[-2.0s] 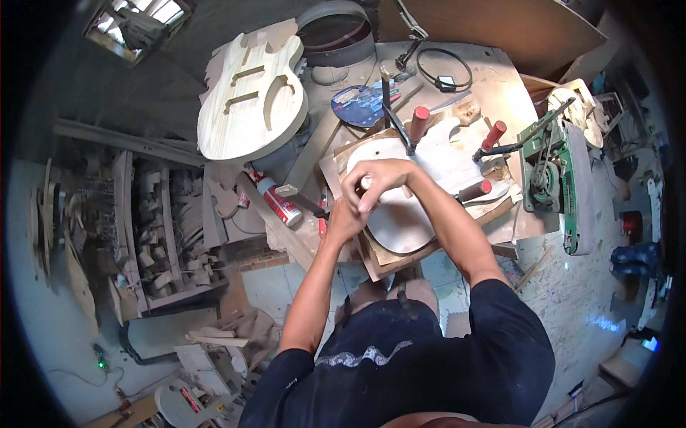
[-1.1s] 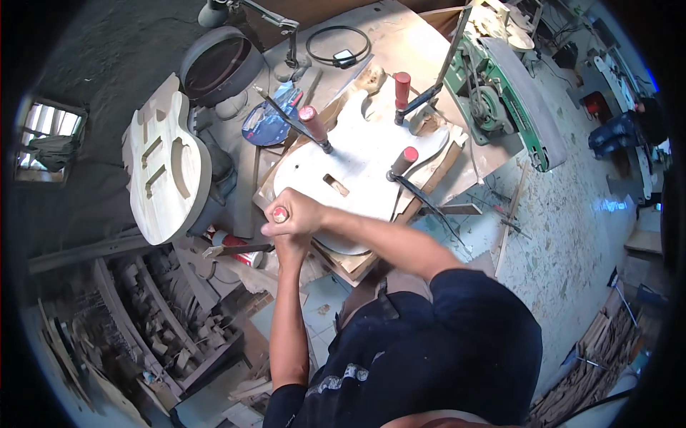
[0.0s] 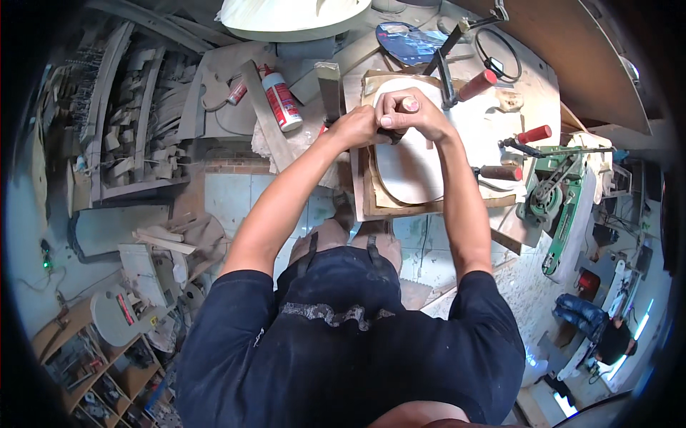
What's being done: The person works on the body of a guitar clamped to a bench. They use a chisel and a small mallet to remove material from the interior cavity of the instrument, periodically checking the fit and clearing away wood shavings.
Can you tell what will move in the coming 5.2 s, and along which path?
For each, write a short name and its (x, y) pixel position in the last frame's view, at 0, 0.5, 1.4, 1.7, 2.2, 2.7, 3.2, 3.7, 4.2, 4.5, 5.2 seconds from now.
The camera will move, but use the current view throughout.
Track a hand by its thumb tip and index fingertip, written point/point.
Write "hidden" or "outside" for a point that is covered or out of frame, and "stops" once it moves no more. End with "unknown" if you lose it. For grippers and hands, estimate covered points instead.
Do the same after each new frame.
red-handled bar clamp: (388, 131) (383, 133) (388, 134) (385, 135) (359, 128) stops
left hand: (389, 142)/(389, 130) (381, 142)/(381, 130) (386, 141)/(389, 131) (384, 143)/(386, 133) (363, 171)/(361, 160) (384, 179)/(368, 181) (383, 180)/(366, 171) (378, 168)/(375, 151) (379, 151)/(375, 145) (379, 140)/(378, 139) (382, 141)/(367, 136)
right hand: (380, 117)/(398, 123) (392, 92)/(396, 113) (384, 112)/(402, 123) (383, 104)/(393, 122) (406, 136)/(415, 124) (422, 194)/(426, 178) (423, 195)/(427, 181) (424, 194)/(428, 180) (425, 192)/(428, 178) (424, 194)/(427, 180) (412, 203)/(421, 186)

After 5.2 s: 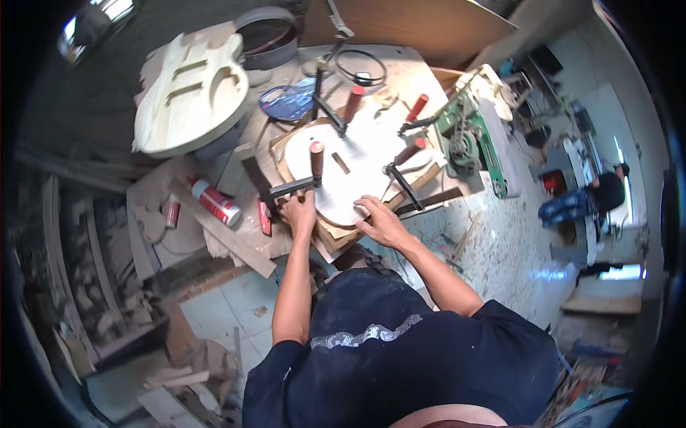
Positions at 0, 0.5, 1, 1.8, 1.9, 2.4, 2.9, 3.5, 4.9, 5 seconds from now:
left hand: (312, 190)/(298, 194) (336, 208)/(324, 203) (405, 121)/(391, 108) (415, 114)/(406, 121) (413, 111)/(406, 122) (417, 112)/(408, 121) (417, 113)/(408, 119) (416, 114)/(407, 120) (411, 111)/(404, 120) (408, 112)/(402, 120)
right hand: (362, 222)/(361, 205) (487, 212)/(472, 209) (457, 99)/(459, 103) (436, 104)/(443, 102) stops

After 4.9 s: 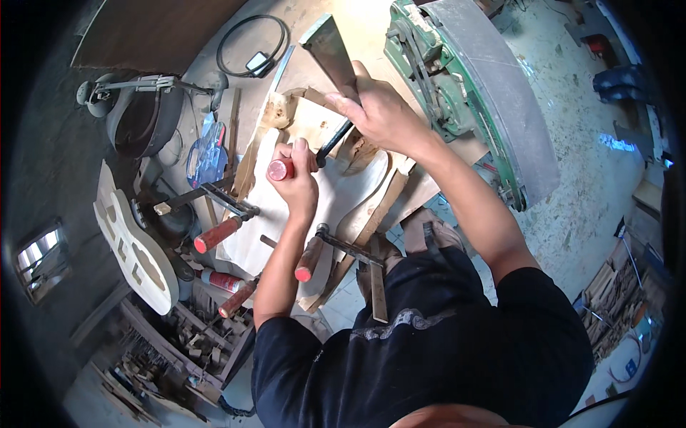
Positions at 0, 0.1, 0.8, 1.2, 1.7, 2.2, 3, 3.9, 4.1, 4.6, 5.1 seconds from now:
left hand: (300, 142)/(300, 159) (299, 142)/(298, 161) (297, 145)/(291, 165) (307, 168)/(289, 176) (273, 174)/(265, 163) (262, 220)/(263, 214) (264, 236)/(264, 232) (276, 246)/(273, 237) (288, 247)/(283, 239) (316, 252)/(304, 239) (324, 268)/(311, 252)
right hand: (332, 97)/(348, 82) (329, 97)/(346, 83) (328, 101)/(342, 87) (330, 108)/(338, 97) (387, 145)/(392, 126) (381, 146)/(383, 136) (380, 149)/(384, 133) (376, 127)/(377, 132) (370, 137)/(375, 127) (373, 159)/(380, 125) (424, 173)/(432, 155)

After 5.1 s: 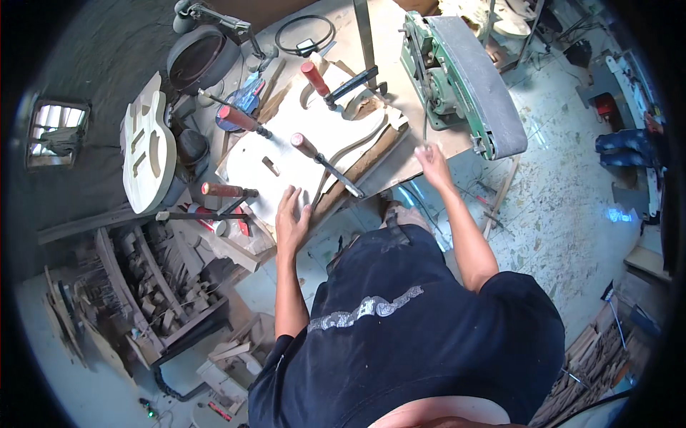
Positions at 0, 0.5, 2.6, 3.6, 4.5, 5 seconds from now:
left hand: (308, 208)/(301, 190) (295, 235)/(287, 224) (307, 199)/(294, 196) (286, 164)/(288, 159) (347, 86)/(338, 98) (348, 87)/(338, 100)
right hand: (414, 150)/(424, 143) (422, 219)/(431, 210) (459, 222)/(462, 223) (395, 160)/(397, 162) (365, 35)/(371, 48) (369, 35)/(377, 45)

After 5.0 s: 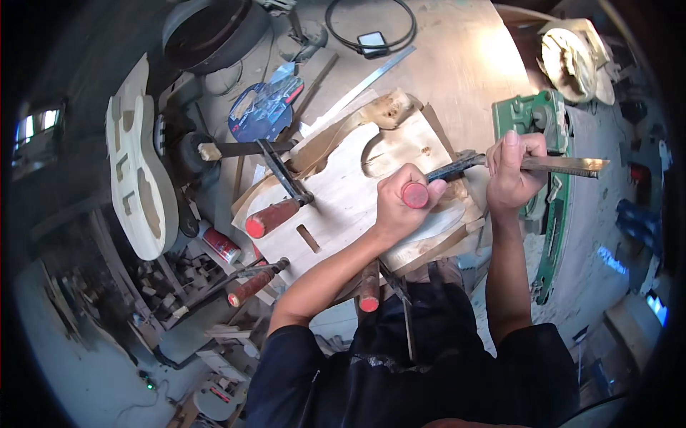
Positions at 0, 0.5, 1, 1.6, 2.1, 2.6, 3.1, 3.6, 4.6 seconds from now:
long red-handled bar clamp: (450, 170) (446, 172) (447, 171) (445, 173) (443, 175) (438, 179) (435, 179) (437, 180) (443, 171)
left hand: (442, 182)/(421, 194) (424, 214)/(401, 203) (435, 189)/(408, 199) (360, 151)/(365, 131) (362, 130)/(359, 123) (369, 128)/(354, 113) (358, 130)/(340, 114) (349, 130)/(333, 114) (386, 259)/(392, 258)
right hand: (509, 133)/(512, 154) (491, 135)/(497, 153) (490, 133)/(495, 151) (487, 133)/(493, 148) (485, 133)/(490, 151) (475, 136)/(487, 140) (475, 135)/(486, 137) (482, 125)/(484, 125) (342, 278)/(363, 273)

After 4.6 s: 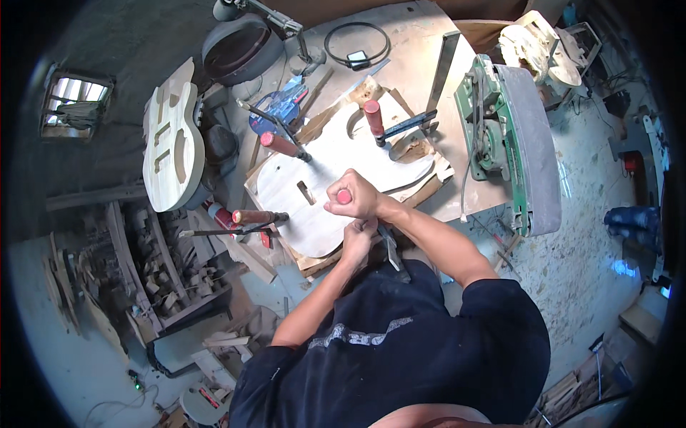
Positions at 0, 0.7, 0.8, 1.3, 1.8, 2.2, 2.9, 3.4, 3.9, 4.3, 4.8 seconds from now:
red-handled bar clamp: (381, 230) (383, 229) (381, 231) (371, 212) stops
left hand: (375, 218)/(381, 219) (374, 215)/(380, 217) (373, 220)/(378, 220) (380, 209)/(386, 207) (320, 249)/(322, 246) (326, 248)/(338, 240) (330, 274)/(328, 260) (384, 296)/(372, 282) (407, 324)/(389, 310) (373, 348)/(358, 338) (359, 359)/(348, 349)
right hand: (330, 208)/(349, 205) (329, 215)/(346, 207) (325, 213)/(340, 209) (337, 193)/(347, 191) (435, 225)/(434, 228) (379, 278)/(375, 264) (361, 288)/(331, 270) (437, 293)/(385, 289) (448, 323)/(395, 315) (411, 359)/(365, 341) (408, 370)/(359, 352)

